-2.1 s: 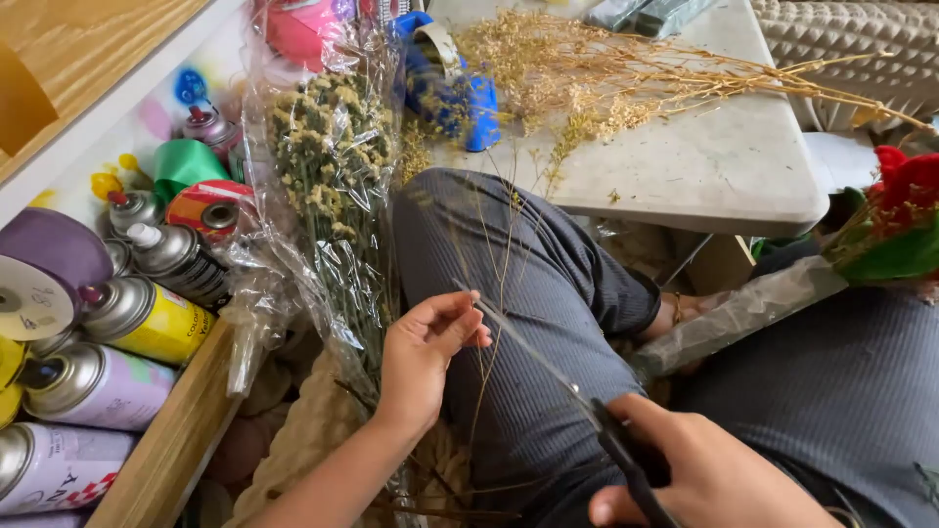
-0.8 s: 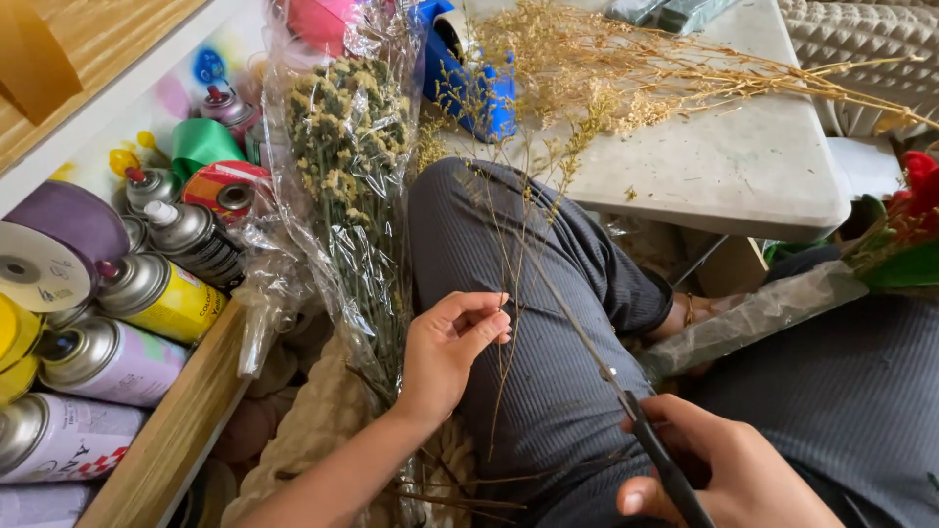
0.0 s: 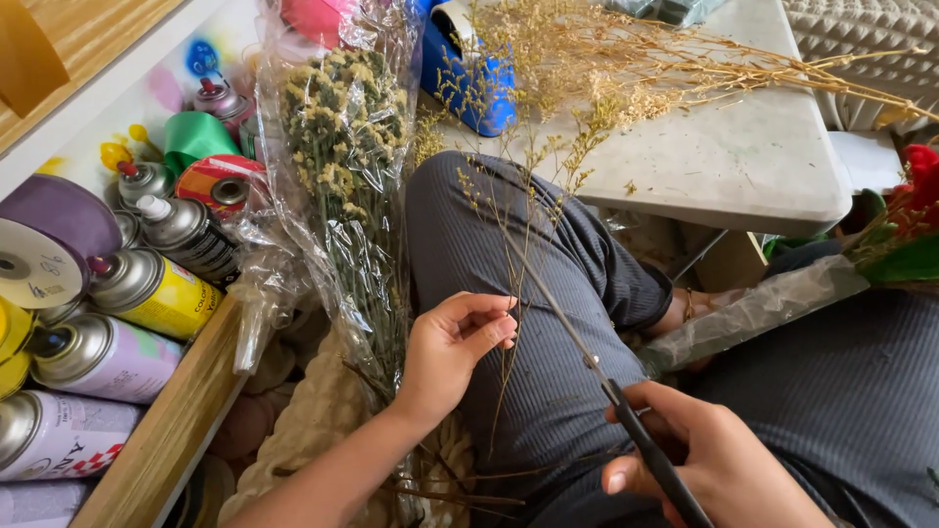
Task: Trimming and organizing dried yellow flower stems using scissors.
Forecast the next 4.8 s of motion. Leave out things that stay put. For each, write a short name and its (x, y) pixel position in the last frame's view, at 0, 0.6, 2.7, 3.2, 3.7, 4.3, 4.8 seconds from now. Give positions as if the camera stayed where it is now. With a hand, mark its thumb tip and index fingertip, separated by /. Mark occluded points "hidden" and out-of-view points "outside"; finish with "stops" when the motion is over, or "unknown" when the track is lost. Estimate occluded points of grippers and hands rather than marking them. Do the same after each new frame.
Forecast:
black-handled scissors: (599, 373) (596, 378) hidden (669, 469) (672, 372) (648, 279) (640, 284)
long branching dried yellow flower stem: (516, 264) (529, 276) (529, 276) (529, 276) (529, 276) (542, 284) (543, 287)
bunch of short dried yellow sprigs: hidden hidden (435, 241) (494, 258) (427, 133) (456, 121) (466, 123)
left hand: (507, 328)/(511, 307) (471, 250)/(469, 214) (476, 309)/(479, 293) (519, 298)/(526, 328) (454, 138)/(467, 152) (504, 153)/(495, 162) (516, 155)/(510, 155)

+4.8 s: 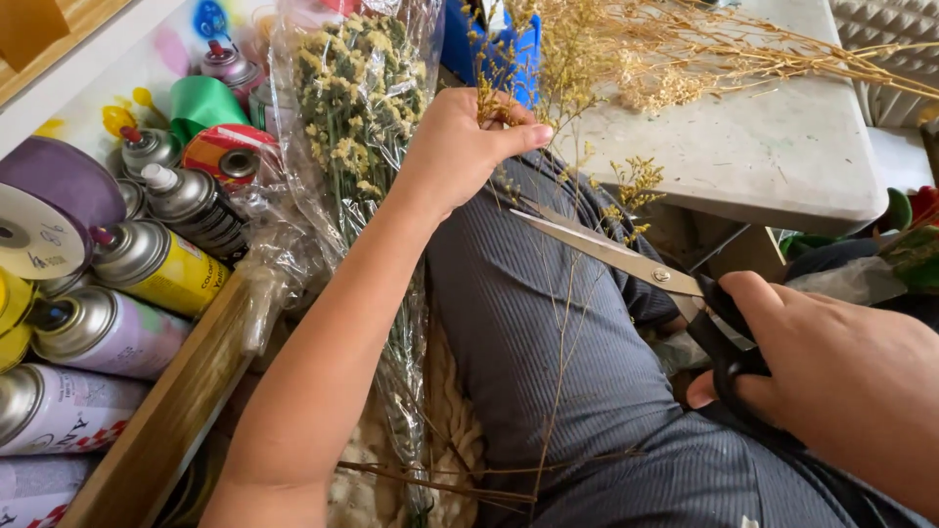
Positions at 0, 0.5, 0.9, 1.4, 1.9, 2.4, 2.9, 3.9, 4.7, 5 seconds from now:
black-handled scissors: (668, 279) (680, 282) (753, 400) (681, 413) (725, 405) (660, 399) (646, 410) (711, 348) (689, 365) (684, 370)
long branching dried yellow flower stem: (571, 279) (570, 295) (579, 295) (579, 303) (563, 295) (574, 293) (570, 302) (573, 303) (570, 296) (565, 293)
bunch of short dried yellow sprigs: (493, 100) (485, 98) (453, 173) (572, 240) (538, 224) (560, 226) (579, 209) (520, 204) (557, 179) (531, 172)
left hand: (544, 136)/(537, 136) (535, 131)/(526, 141) (489, 223)/(497, 216) (574, 288)/(551, 296) (555, 280)/(540, 285) (566, 274)/(550, 281) (590, 256)/(574, 262) (573, 247)/(570, 255) (600, 217)/(568, 247) (584, 213)/(564, 204)
right hand: (695, 398)/(745, 312) (723, 398)/(761, 303) outside/(802, 411) outside/(743, 426) outside/(785, 402) (720, 514)/(729, 404) (740, 515)/(709, 412) (732, 489)/(786, 349) (759, 473)/(764, 375) (805, 466)/(758, 366)

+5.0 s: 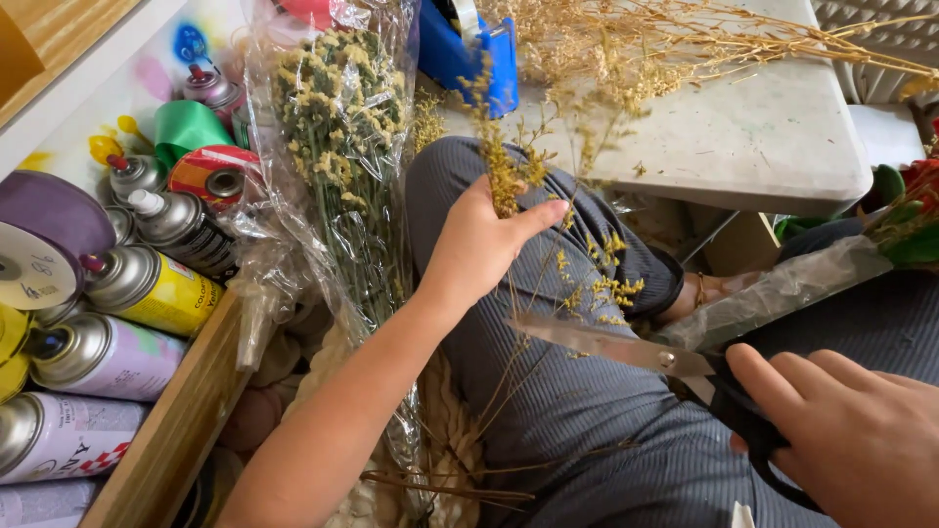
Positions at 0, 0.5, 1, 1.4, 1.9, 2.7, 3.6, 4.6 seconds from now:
black-handled scissors: (671, 361) (713, 367) (664, 398) (637, 375) (659, 383) (691, 395) (663, 387) (675, 396)
long branching dried yellow flower stem: (546, 290) (538, 293) (545, 298) (504, 283) (515, 283) (537, 292) stops
bunch of short dried yellow sprigs: (505, 173) (488, 163) (487, 165) (438, 139) (431, 121) (546, 118) (541, 96) (545, 102)
left hand: (558, 211)/(541, 203) (537, 193)/(542, 212) (534, 197)/(544, 218) (473, 194)/(458, 214) (442, 137)/(455, 166) (565, 168)/(556, 163) (578, 157)/(577, 127) (585, 166)/(576, 137)
right hand: (793, 449)/(741, 353) outside/(778, 348) (706, 483)/(696, 411) (662, 411)/(640, 386) (649, 405)/(612, 366) (715, 406)/(705, 443) (739, 479)/(684, 440) (723, 488)/(669, 443)

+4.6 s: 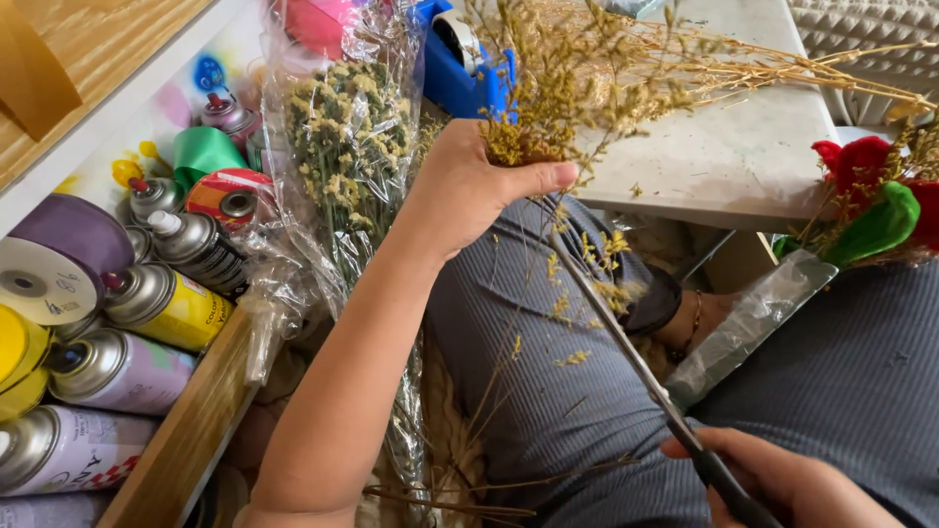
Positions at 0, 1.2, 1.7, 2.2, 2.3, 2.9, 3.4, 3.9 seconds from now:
black-handled scissors: (668, 405) (646, 407) (660, 409) (670, 422) (668, 421) (674, 401) (679, 395) (706, 430)
long branching dried yellow flower stem: (531, 301) (535, 301) (546, 308) (550, 311) (546, 311) (544, 313) (548, 312) (538, 308)
bunch of short dried yellow sprigs: (531, 120) (536, 131) (533, 147) (537, 142) (534, 136) (543, 133) (549, 139) (538, 130)
left hand: (570, 181)/(562, 153) (549, 196)/(538, 188) (537, 220)/(535, 203) (564, 208)/(560, 196) (564, 203)/(556, 195) (567, 193)/(565, 186) (575, 202)/(566, 196) (562, 190)/(559, 187)
right hand: (715, 497)/(662, 452) outside/(674, 431) outside/(701, 438) (735, 507)/(703, 442) (736, 509)/(708, 444) outside/(731, 429) (709, 527)/(737, 426) (786, 491)/(732, 467)

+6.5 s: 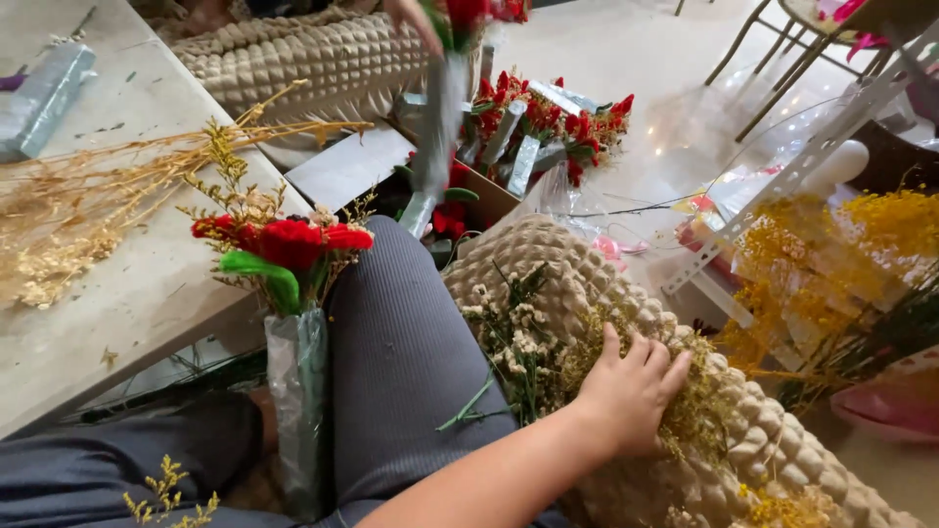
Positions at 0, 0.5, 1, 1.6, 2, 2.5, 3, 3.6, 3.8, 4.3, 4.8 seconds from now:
black-handled scissors: hidden hidden (624, 366) outside outside outside outside outside outside outside outside
long branching dried yellow flower stem: (167, 499) (167, 499) (167, 499) outside outside outside outside outside outside outside outside
bunch of short dried yellow sprigs: (668, 384) (635, 352) hidden hidden hidden hidden hidden hidden hidden hidden hidden
left hand: (664, 440)/(686, 349) (742, 464)/(766, 416) outside outside outside unknown

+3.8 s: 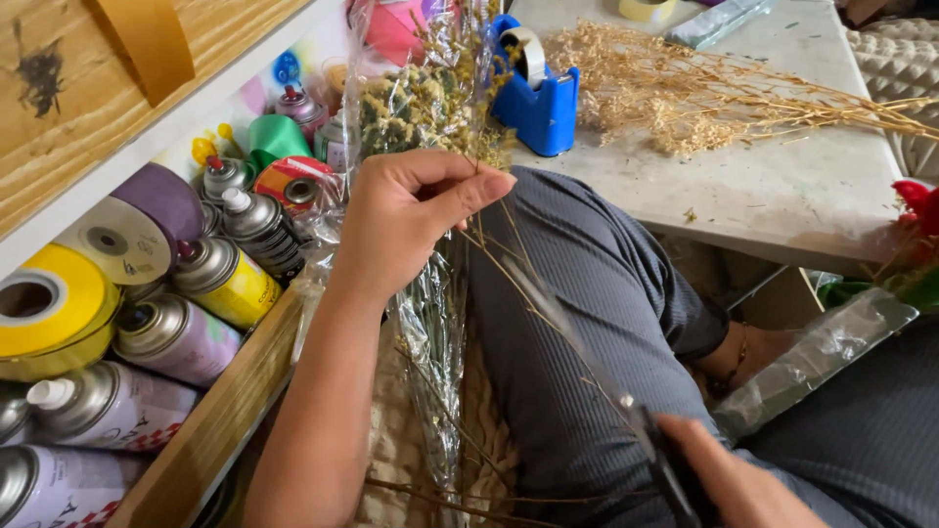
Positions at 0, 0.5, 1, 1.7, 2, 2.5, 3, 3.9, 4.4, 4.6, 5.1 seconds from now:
black-handled scissors: (629, 408) (638, 377) (634, 373) (623, 417) (622, 410) (611, 428) (660, 373) (685, 365) (760, 337) (809, 328) (646, 408)
long branching dried yellow flower stem: (491, 235) (494, 231) (495, 231) (521, 239) (533, 249) (525, 233) (516, 217) hidden hidden hidden hidden
thin dried yellow flower sprig: hidden hidden hidden hidden hidden hidden hidden (618, 388) (646, 401) (646, 335) (343, 198)
left hand: (502, 186)/(501, 185) (510, 190)/(510, 186) (518, 195)/(521, 187) (532, 197)/(537, 189) (549, 212)/(553, 204) (550, 208)/(552, 212) (528, 202)/(535, 232) (541, 235)/(560, 238) (580, 361)/(581, 363) (566, 329)/(571, 338) (453, 152)/(461, 144)
right hand: (688, 469)/(642, 425) (684, 500)/(688, 393) (701, 486)/(700, 391) (659, 486)/(619, 467) (672, 502)/(623, 456) (670, 502)/(629, 476) (664, 466)/(663, 433) (679, 464)/(683, 427) (746, 415)/(736, 386) (780, 408)/(763, 370) (682, 472)/(629, 449)

